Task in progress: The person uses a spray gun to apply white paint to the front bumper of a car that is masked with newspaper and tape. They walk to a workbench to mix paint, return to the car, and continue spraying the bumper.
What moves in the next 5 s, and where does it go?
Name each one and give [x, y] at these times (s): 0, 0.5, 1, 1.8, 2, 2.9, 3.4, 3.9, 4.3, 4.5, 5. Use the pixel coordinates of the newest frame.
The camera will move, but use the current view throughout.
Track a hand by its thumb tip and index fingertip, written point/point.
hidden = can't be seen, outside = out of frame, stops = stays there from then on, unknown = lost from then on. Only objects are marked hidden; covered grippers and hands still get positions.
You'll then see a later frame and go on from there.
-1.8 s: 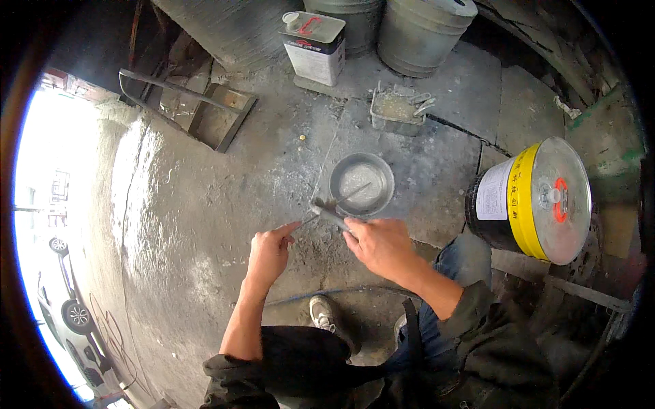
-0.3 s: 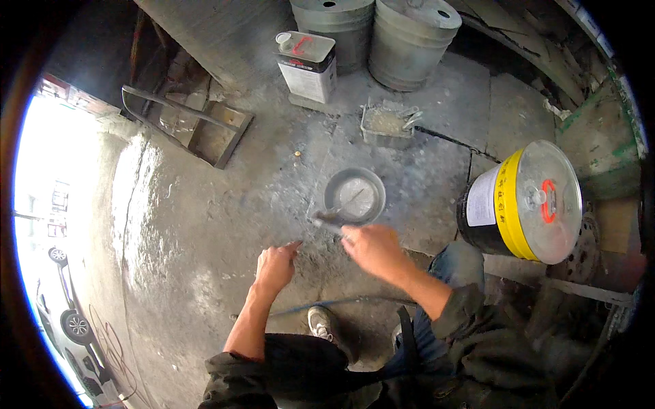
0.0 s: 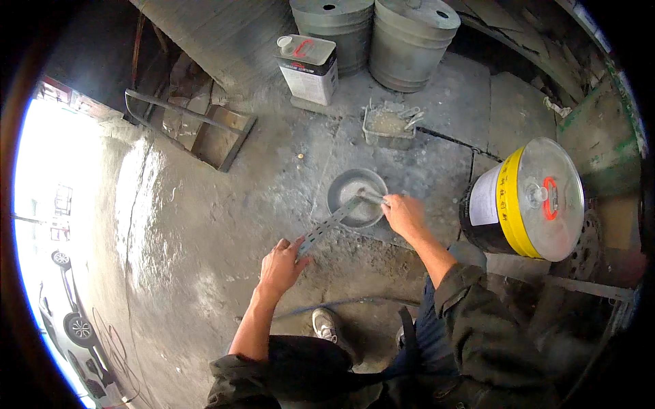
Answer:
cleaning brush: [372, 197] [348, 207] [369, 216] stops
perforated metal mixing stick: [329, 224] [321, 228] [281, 261] hidden hidden hidden hidden hidden hidden hidden hidden
left hand: [302, 259]/[302, 239] [304, 254]/[300, 233] [249, 309]/[241, 281] outside outside unknown
right hand: [382, 205]/[387, 206] [358, 229]/[363, 223] [377, 265]/[409, 245] unknown

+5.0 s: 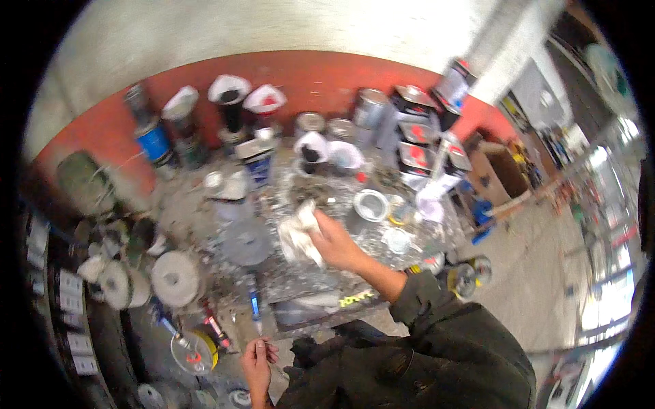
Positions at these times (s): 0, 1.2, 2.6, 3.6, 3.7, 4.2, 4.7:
perforated metal mixing stick: [440, 162] [443, 175] [452, 232] outside outside outside outside
white rag: [300, 235] [454, 235] stops
left hand: [259, 341]/[269, 341] [422, 234]/[425, 243] [454, 264]/[448, 260] outside outside outside/[272, 408] outside
right hand: [309, 233]/[302, 218] [435, 193]/[437, 193] [458, 245]/[453, 250] outside outside [248, 391]/[238, 391] [241, 398]/[242, 394]

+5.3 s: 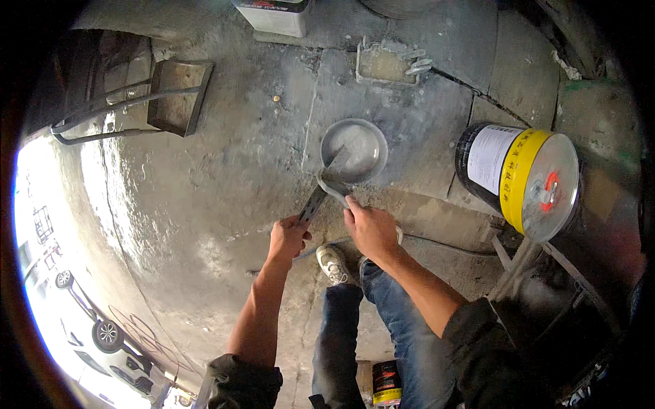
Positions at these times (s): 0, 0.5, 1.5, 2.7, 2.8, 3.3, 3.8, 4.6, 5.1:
cleaning brush: [334, 190] [363, 149] [333, 188] hidden hidden hidden hidden hidden hidden
perforated metal mixing stick: [320, 191] [327, 185] [327, 187] outside hidden hidden outside hidden hidden
left hand: [306, 222]/[308, 224] [309, 221]/[307, 215] [311, 227]/[306, 217] outside outside outside outside unknown
right hand: [346, 211]/[352, 197] [375, 162]/[379, 157] [350, 207]/[352, 199] outside outside outside outside outside unknown

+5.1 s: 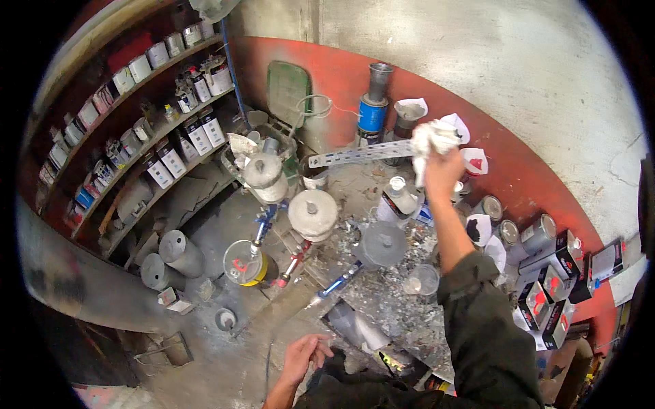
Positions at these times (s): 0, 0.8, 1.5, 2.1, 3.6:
white rag: [433, 143] [465, 391] [503, 389] stops
left hand: [312, 337]/[327, 339] [379, 335]/[381, 345] [415, 363]/[416, 364] [414, 364]/[415, 363] [401, 371]/[401, 369]
right hand: [429, 145]/[436, 140] [458, 391]/[467, 379] [534, 350]/[541, 347] [547, 334]/[569, 338] [470, 369]/[477, 367]

